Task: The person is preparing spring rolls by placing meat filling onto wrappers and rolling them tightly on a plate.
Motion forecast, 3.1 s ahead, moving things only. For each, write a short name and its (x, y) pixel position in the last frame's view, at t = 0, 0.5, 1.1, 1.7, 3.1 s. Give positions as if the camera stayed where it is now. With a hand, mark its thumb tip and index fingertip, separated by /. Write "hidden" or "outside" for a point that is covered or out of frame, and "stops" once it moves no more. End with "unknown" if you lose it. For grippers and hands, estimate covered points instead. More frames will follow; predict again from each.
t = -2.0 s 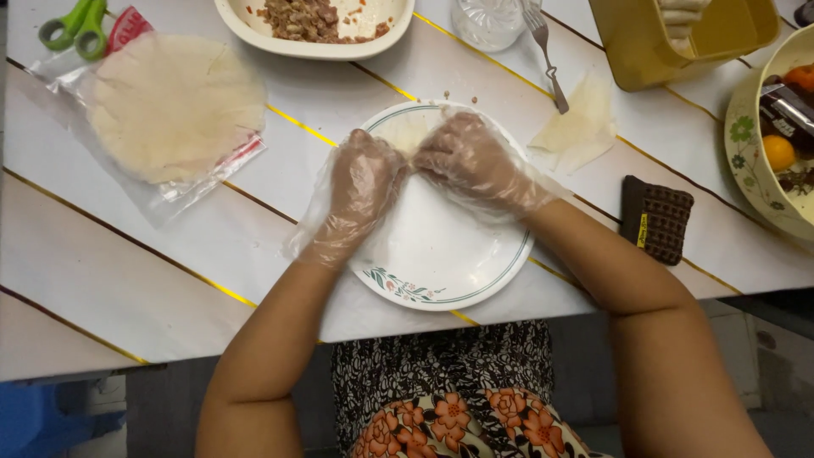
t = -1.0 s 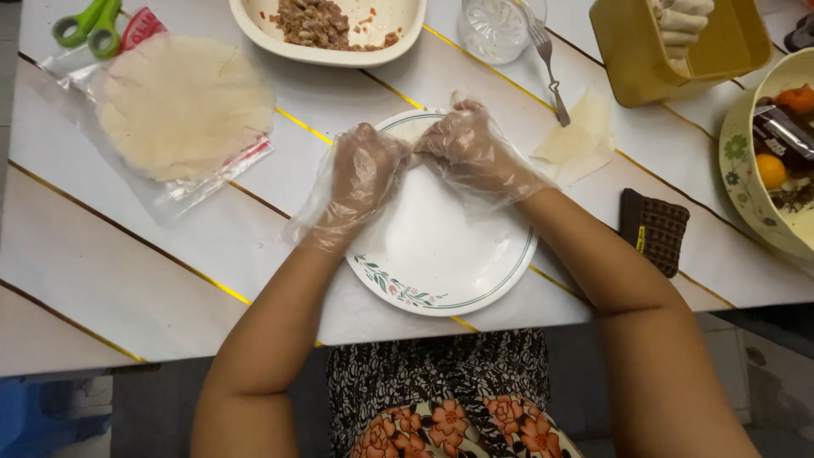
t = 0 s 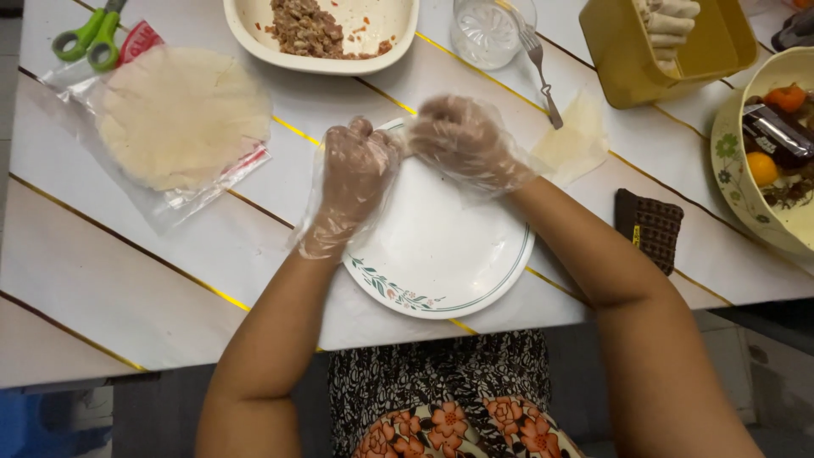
rolled spring roll: (402, 144) (407, 155) (417, 169) (429, 162) (443, 153)
left hand: (386, 133)/(383, 151) (390, 151)/(375, 164) (409, 180)/(403, 180) (433, 170)/(424, 152) (434, 161)/(427, 153)
right hand: (413, 151)/(411, 146) (416, 157)/(423, 154) (425, 179)/(411, 159) (439, 172)/(434, 154) (458, 161)/(454, 149)

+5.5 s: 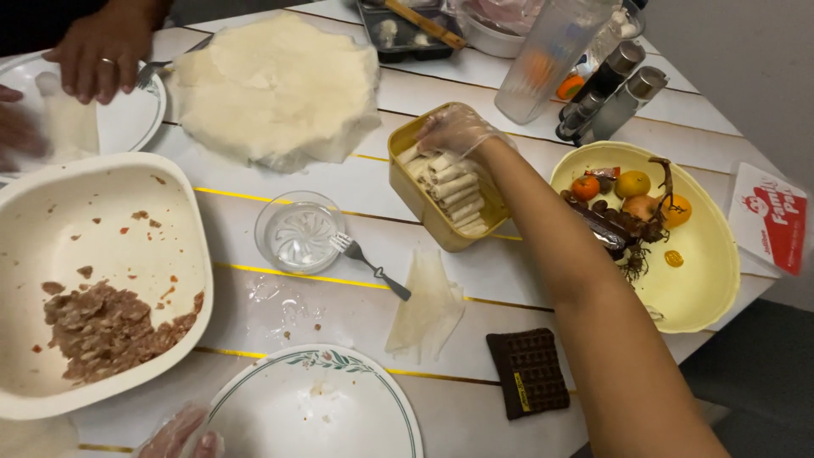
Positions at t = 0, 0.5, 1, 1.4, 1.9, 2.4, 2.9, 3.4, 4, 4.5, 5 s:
thin round spring roll wrapper: (273, 87) (273, 87) (273, 87) (273, 87) (271, 82) (275, 86) (286, 339) outside outside stops
minced meat filling: (108, 331) (108, 331) (108, 331) (108, 331) (108, 331) (108, 331) (108, 331) (108, 331) (108, 331) (87, 329) (89, 339)
right hand: (416, 155)/(415, 142) (477, 135)/(462, 110) (366, 249)/(345, 229) (311, 125)/(297, 103) (308, 131)/(305, 122) (330, 86)/(329, 96) (234, 268)/(219, 269) outside (164, 342)/(140, 334) (86, 257)/(86, 277) (144, 301)/(137, 304)

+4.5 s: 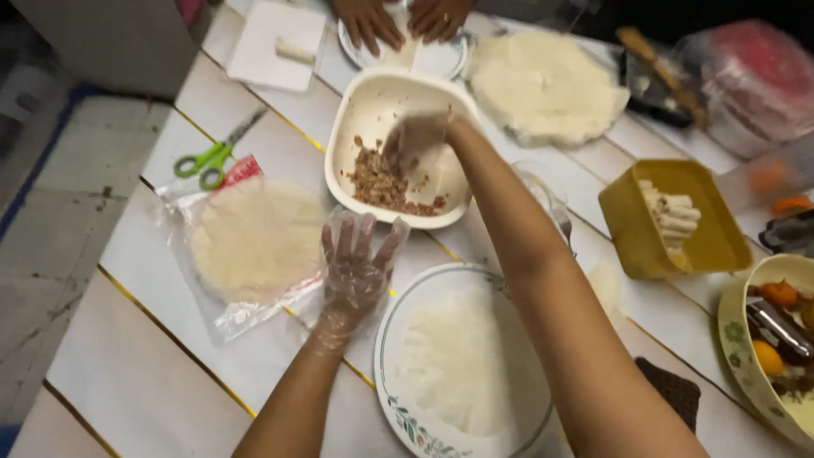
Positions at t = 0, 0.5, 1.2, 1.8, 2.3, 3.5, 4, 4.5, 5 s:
left hand: (393, 256)/(407, 230) (391, 247)/(408, 225) (382, 241)/(392, 217) (384, 240)/(393, 215) (381, 237)/(389, 213) (384, 240)/(390, 214) stops
right hand: (398, 134)/(383, 147) (410, 181)/(403, 181) (403, 176)/(387, 160) (402, 173)/(390, 161) (396, 161)/(384, 158) (417, 147)/(407, 147) (420, 167)/(400, 159) (410, 148)/(395, 148) (411, 165)/(403, 169)

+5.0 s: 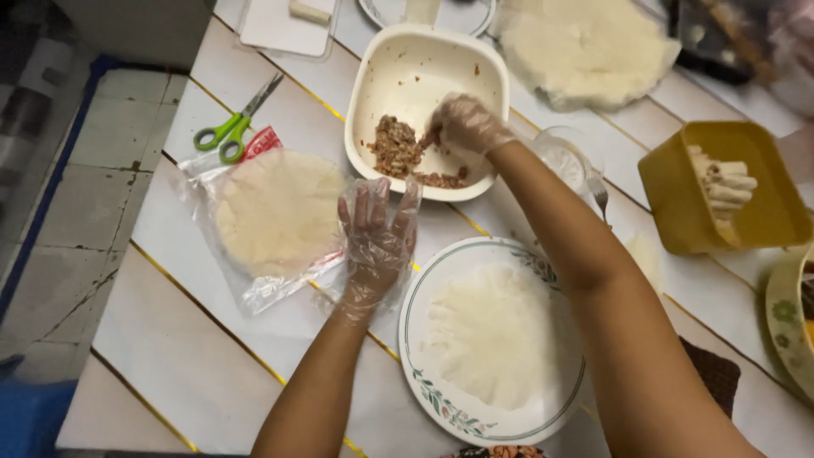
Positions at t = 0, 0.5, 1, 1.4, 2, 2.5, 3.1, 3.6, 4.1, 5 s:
left hand: (412, 216)/(415, 191) (412, 215)/(415, 190) (414, 220)/(408, 213) (413, 218)/(417, 194) (411, 215)/(417, 192) stops
right hand: (434, 135)/(426, 139) (436, 104)/(424, 125) (441, 129)/(434, 140) (451, 104)/(433, 104) (437, 121)/(418, 128) (431, 86)/(421, 116) (432, 128)/(425, 124) (448, 130)/(423, 117) (435, 133)/(434, 143) (437, 128)/(436, 130)

